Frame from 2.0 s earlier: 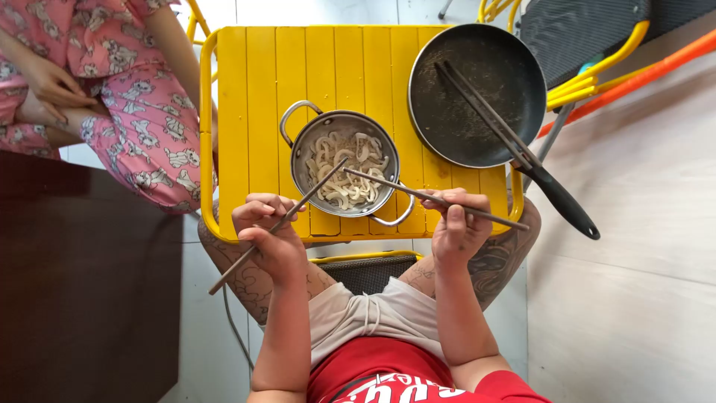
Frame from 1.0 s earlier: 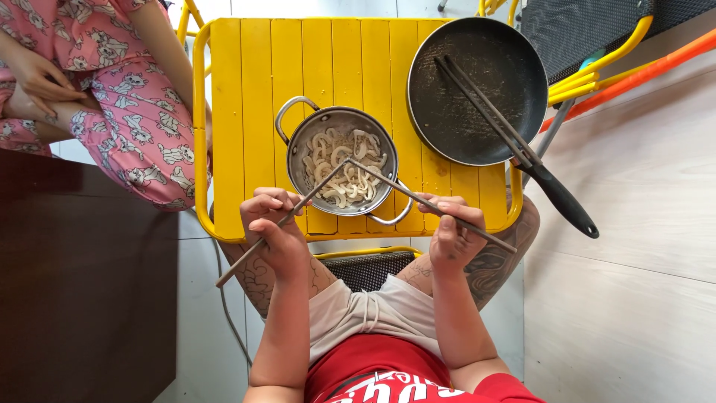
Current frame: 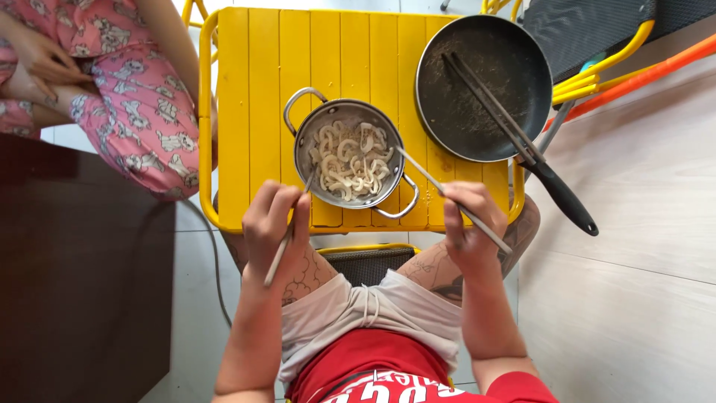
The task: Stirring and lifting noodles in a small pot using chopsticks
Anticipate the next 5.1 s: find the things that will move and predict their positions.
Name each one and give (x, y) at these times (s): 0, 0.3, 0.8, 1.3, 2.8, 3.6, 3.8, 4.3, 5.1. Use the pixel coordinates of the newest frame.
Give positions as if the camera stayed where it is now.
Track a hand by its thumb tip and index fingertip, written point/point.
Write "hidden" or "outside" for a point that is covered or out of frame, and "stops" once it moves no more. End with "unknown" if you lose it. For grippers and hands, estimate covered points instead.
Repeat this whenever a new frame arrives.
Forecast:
wooden chopstick: (291, 226) (281, 216) (278, 226) (315, 230) (312, 224) (277, 223) (282, 216) (298, 199) (273, 210)
wooden chopstick: (453, 199) (420, 196) (424, 190) (408, 161) (415, 145) (407, 174) (409, 175) (422, 172) (484, 179)
pale noodles: (351, 160) (344, 162) (346, 158) (348, 158) (344, 158) (346, 165) (346, 167) (345, 173) (346, 162)
left hand: (308, 190)/(304, 201) (284, 179)/(293, 198) (286, 186)/(288, 204) (329, 201)/(328, 209) (325, 190)/(324, 203) (286, 192)/(278, 193) (296, 178)/(288, 181) (313, 162)/(310, 164) (280, 168)/(278, 171)
right hand: (447, 201)/(443, 193) (415, 199)/(409, 189) (419, 197)/(412, 186) (389, 159)/(393, 160) (395, 141)/(402, 149) (391, 174)/(396, 174) (394, 172)/(402, 173) (416, 171)/(403, 171) (481, 171)/(450, 178)

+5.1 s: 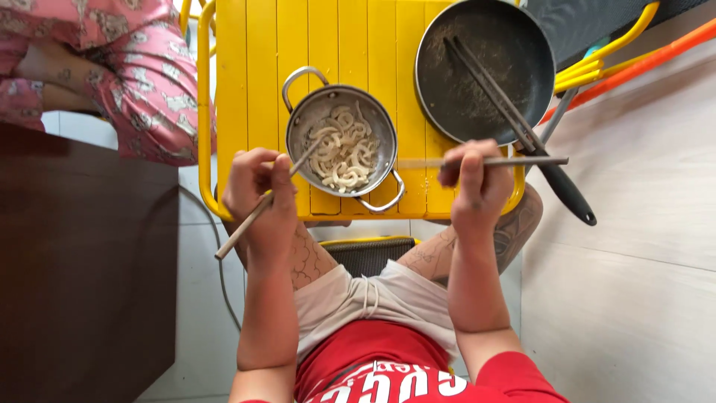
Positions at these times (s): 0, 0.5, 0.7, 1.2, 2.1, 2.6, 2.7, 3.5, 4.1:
wooden chopstick: (271, 196) (285, 183) (272, 199) (290, 197) (254, 202) (251, 194) (272, 189) (282, 197) (344, 179)
wooden chopstick: (480, 162) (383, 206) (416, 180) (411, 181) (434, 178) (437, 172) (424, 172) (421, 181) (379, 197)
pale noodles: (342, 149) (342, 151) (341, 150) (341, 152) (339, 155) (336, 150) (336, 149) (339, 145) (340, 134)
left hand: (277, 155)/(275, 157) (297, 141)/(298, 148) (281, 157)/(282, 159) (297, 160)/(299, 163) (264, 157)/(264, 159) (263, 154)/(263, 156) (283, 152)/(281, 155) (303, 163)/(293, 164) (357, 174)/(351, 155)
right hand: (476, 153)/(446, 163) (367, 199)/(361, 192) (404, 183)/(397, 174) (404, 176)/(392, 179) (426, 169)/(417, 172) (429, 162)/(416, 169) (416, 164)/(406, 168) (413, 175)/(402, 177) (363, 196)/(356, 169)

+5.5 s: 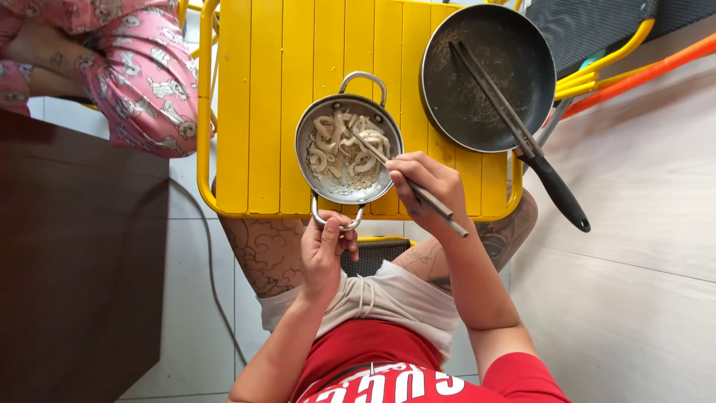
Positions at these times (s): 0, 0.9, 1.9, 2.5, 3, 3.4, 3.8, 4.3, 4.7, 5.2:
wooden chopstick: (401, 174) (426, 179) (402, 182) (398, 192) (408, 192) (414, 182) (404, 141) (427, 211) (409, 167) (410, 189)
wooden chopstick: (408, 184) (433, 188) (408, 189) (403, 202) (413, 201) (420, 188) (410, 151) (426, 217) (414, 177) (418, 197)
pale noodles: (348, 146) (347, 147) (336, 158) (345, 145) (343, 151) (343, 143) (341, 143) (347, 166) (345, 152) (346, 143)
left hand: (331, 221)/(344, 224) (334, 223)/(347, 227) (329, 219)/(342, 227) (330, 221)/(342, 226) (330, 218)/(341, 225) (307, 208)/(320, 219) (309, 211)/(322, 222) (310, 210)/(323, 221) (314, 214)/(329, 223) (278, 180)/(295, 185)
right hand: (391, 172)/(384, 172) (429, 168)/(422, 176) (381, 174)/(381, 172) (370, 194)/(369, 182) (380, 183)/(381, 185) (384, 172)/(388, 185) (379, 128)/(382, 138) (389, 205)/(391, 208) (382, 164)/(383, 157) (373, 181)/(379, 184)

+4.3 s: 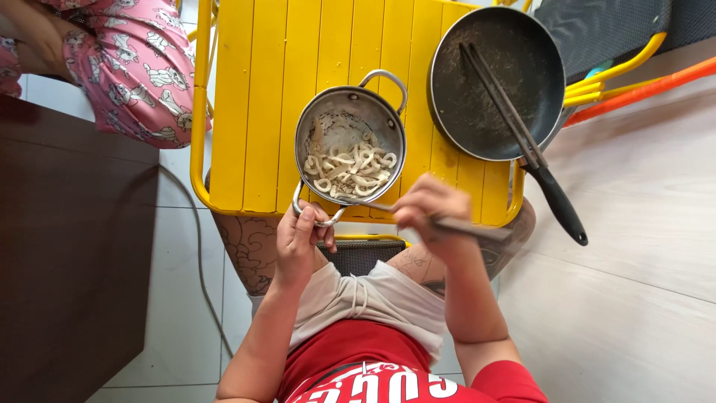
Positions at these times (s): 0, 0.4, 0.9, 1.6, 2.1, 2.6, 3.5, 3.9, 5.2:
small steel two-handled pot: (350, 146) (352, 148) (352, 137) (339, 109) (315, 132) (334, 136) (343, 141) (342, 139) (349, 146)
wooden chopstick: (431, 219) (415, 173) (414, 196) (413, 171) (428, 155) (410, 214) (403, 190) (394, 197) (414, 140)
wooden chopstick: (430, 225) (419, 183) (422, 205) (420, 181) (436, 165) (418, 228) (412, 199) (404, 207) (422, 147)
pale noodles: (350, 169) (349, 153) (350, 144) (349, 113) (318, 143) (334, 146) (341, 148) (335, 144) (351, 164)
left hand: (307, 210)/(321, 222) (312, 214)/(326, 224) (276, 179)/(293, 183) (265, 154)/(272, 139) (118, 174)/(134, 149) (286, 146)/(276, 92) (299, 123)/(297, 91) (300, 125)/(297, 91) (308, 132)/(310, 90)
right hand: (392, 212)/(393, 214) (387, 168)/(388, 161) (376, 186)/(382, 189) (380, 164)/(384, 166) (383, 141)/(387, 142) (379, 214)/(368, 200) (377, 181)/(380, 186) (365, 186)/(366, 191) (388, 128)/(386, 138)

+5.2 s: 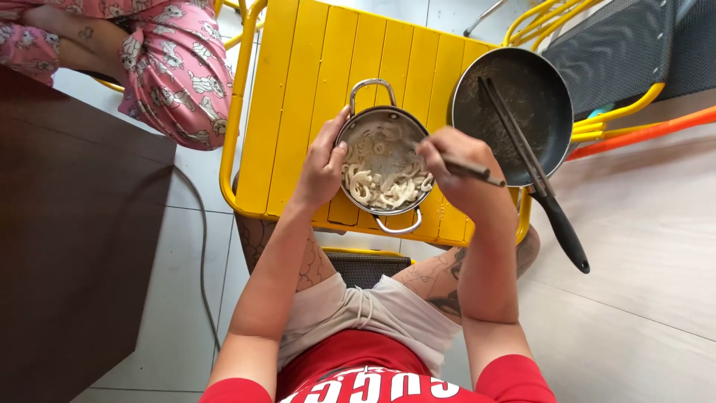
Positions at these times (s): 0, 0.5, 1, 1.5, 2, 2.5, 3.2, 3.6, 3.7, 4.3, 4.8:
small steel two-handled pot: (384, 160) (382, 154) (384, 153) (382, 151) (380, 151) (381, 151) (409, 152) stops
wooden chopstick: (446, 160) (420, 170) (416, 180) (460, 151) (430, 160) (421, 177) (445, 143) (472, 187) (499, 202) (520, 200) (477, 182)
wooden chopstick: (454, 167) (428, 178) (426, 185) (470, 155) (438, 166) (429, 184) (452, 150) (478, 196) (505, 212) (524, 208) (481, 189)
pale noodles: (385, 177) (382, 167) (380, 155) (384, 156) (388, 167) (392, 153) (489, 202) stops
left hand: (343, 144)/(350, 107) (339, 144)/(343, 102) (337, 146)/(339, 101) (337, 144)/(336, 97) (337, 145)/(338, 99) (335, 143)/(333, 97) (372, 256)/(384, 251) (390, 314)/(404, 313) (410, 326)/(412, 325) (415, 311)/(415, 307) (414, 193)/(428, 173)
right hand: (424, 146)/(420, 156) (396, 156)/(391, 157) (396, 174)/(391, 180) (437, 140)/(430, 147) (406, 149)/(398, 155) (399, 173)/(391, 176) (468, 134)/(453, 139) (489, 180)/(474, 187) (521, 197)/(505, 203) (538, 194)/(525, 201) (489, 175)/(477, 174)

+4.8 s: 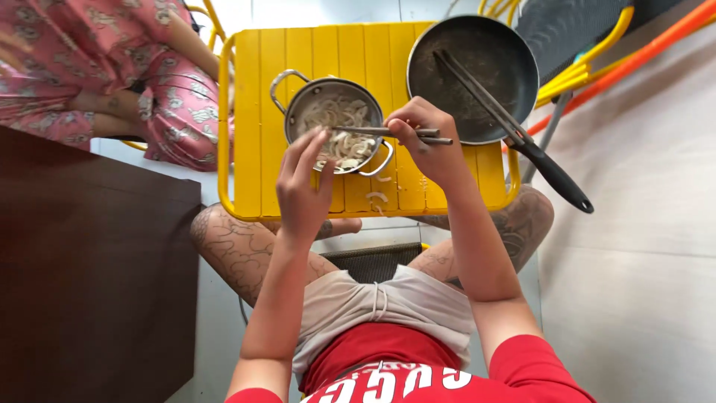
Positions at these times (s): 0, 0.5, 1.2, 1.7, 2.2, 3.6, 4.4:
small steel two-handled pot: (333, 125) (333, 125) (333, 125) (333, 125) (322, 121) (302, 120) (298, 105)
wooden chopstick: (385, 130) (385, 121) (382, 125) (391, 128) (341, 142) (361, 82) (363, 85)
wooden chopstick: (392, 135) (393, 127) (391, 131) (398, 134) (346, 146) (367, 86) (368, 90)
pale noodles: (339, 133) (339, 133) (339, 133) (322, 122) (287, 113) (279, 120) (281, 77)
left hand: (332, 157)/(328, 132) (391, 210)/(389, 190) (367, 197)/(371, 195) (245, 100)/(243, 84) (251, 90)/(263, 94) (221, 94)/(240, 103) (244, 45)/(246, 65)
right hand: (389, 119)/(387, 123) (386, 115)/(385, 117) (388, 119)/(386, 123) (388, 132)/(389, 132) (318, 144)/(329, 150) (347, 71)/(355, 85) (357, 75)/(359, 94)

